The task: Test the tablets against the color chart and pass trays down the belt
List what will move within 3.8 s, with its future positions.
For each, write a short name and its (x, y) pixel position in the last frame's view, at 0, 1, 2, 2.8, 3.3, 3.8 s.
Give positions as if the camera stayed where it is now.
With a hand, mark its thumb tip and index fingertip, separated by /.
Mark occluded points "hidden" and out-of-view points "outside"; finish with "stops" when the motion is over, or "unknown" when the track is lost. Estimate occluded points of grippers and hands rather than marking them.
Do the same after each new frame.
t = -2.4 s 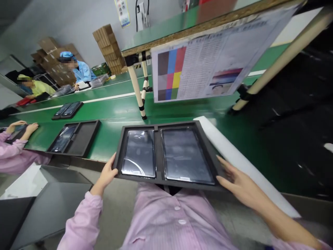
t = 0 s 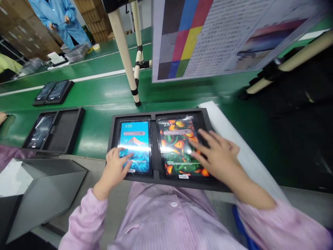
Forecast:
white foam strip: (242, 149) (215, 150) (202, 143) (208, 147) (223, 155) (216, 159)
left hand: (127, 160)/(131, 155) (110, 158)/(107, 146) (111, 158)/(110, 152) (107, 129)/(104, 125) (102, 131)/(94, 125) (104, 134)/(100, 122)
right hand: (193, 151)/(190, 144) (230, 161)/(219, 147) (198, 147)/(199, 145) (200, 152)/(203, 152) (200, 157)/(203, 155) (197, 160)/(195, 156)

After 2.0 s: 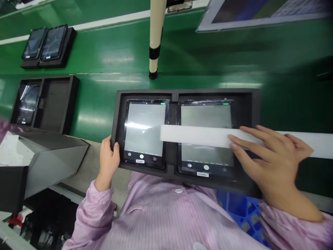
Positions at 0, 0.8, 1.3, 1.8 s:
deep black foam tray with two tablets: (178, 138) (181, 139) (184, 141) (171, 139)
white foam strip: (245, 139) (270, 152) (306, 186) (285, 186)
left hand: (115, 143)/(113, 136) (110, 111)/(104, 104) (103, 114)/(91, 106) (106, 117)/(99, 99)
right hand: (233, 142)/(232, 139) (236, 149)/(238, 149) (232, 154)/(237, 152) (224, 156)/(222, 151)

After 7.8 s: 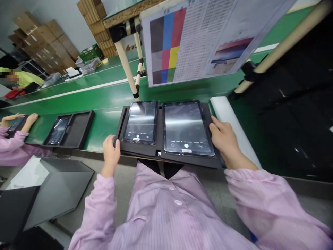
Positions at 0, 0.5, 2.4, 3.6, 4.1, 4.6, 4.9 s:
flat black foam tray: (164, 135) (161, 141) (163, 148) stops
white foam strip: (234, 127) (234, 127) (203, 142) (266, 155) (271, 162) (267, 169) (280, 174)
black tablet: (141, 122) (139, 134) (142, 134) stops
black tablet: (186, 128) (186, 136) (187, 135) (187, 135) (187, 135) (185, 139) (188, 131)
left hand: (121, 140)/(120, 138) (118, 152)/(120, 152) (132, 154)/(139, 149) (172, 162)/(179, 156) (164, 128)/(165, 122) (168, 105)/(163, 110) (170, 97)/(170, 101)
right hand: (211, 125)/(211, 118) (212, 126)/(208, 120) (222, 153)/(204, 137) (289, 177)/(272, 149) (288, 176)/(272, 158) (277, 183)/(262, 165) (282, 181)/(267, 166)

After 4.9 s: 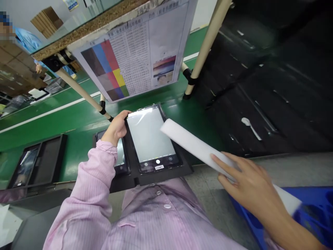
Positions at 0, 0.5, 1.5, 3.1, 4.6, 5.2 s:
white foam strip: (221, 162) (210, 150) (268, 159) (196, 133) stops
black tablet: (119, 154) (119, 154) (119, 154) (119, 154) (109, 143) (129, 133)
black tablet: (152, 139) (145, 128) (147, 124) (154, 141) stops
left hand: (130, 111)/(130, 114) (118, 98)/(116, 95) (115, 94)/(117, 94) (112, 182)/(118, 172) (90, 170)/(91, 155) (139, 163)/(96, 148)
right hand: (224, 168)/(213, 157) (215, 160)/(209, 152) (248, 166)/(234, 152) (168, 149)/(175, 133) (138, 145)/(135, 132) (158, 137)/(146, 131)

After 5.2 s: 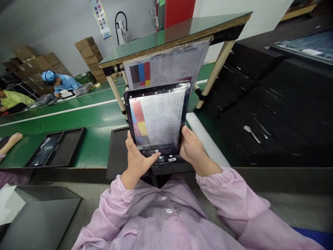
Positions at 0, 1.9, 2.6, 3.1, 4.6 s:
flat black foam tray: (143, 160) (147, 150) (150, 165) stops
black tablet: (157, 122) (125, 149) stops
black tablet: (174, 160) (174, 160) (178, 136) (157, 117) (165, 133)
left hand: (157, 152)/(127, 131) (111, 152)/(111, 146) (163, 151)/(153, 138) (159, 150)/(129, 132) (138, 142)/(134, 134)

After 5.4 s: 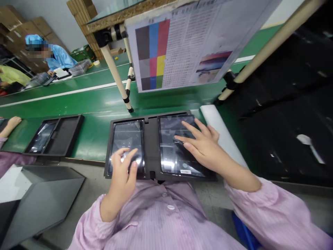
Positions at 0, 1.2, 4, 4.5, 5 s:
white foam strip: (225, 138) (225, 138) (225, 138) (225, 138) (190, 131)
left hand: (133, 162)/(137, 150) (132, 153)/(135, 145) (154, 182)/(160, 178) (149, 183)/(153, 176) (139, 179)/(144, 175)
right hand: (185, 142)/(176, 139) (214, 145)/(201, 142) unknown

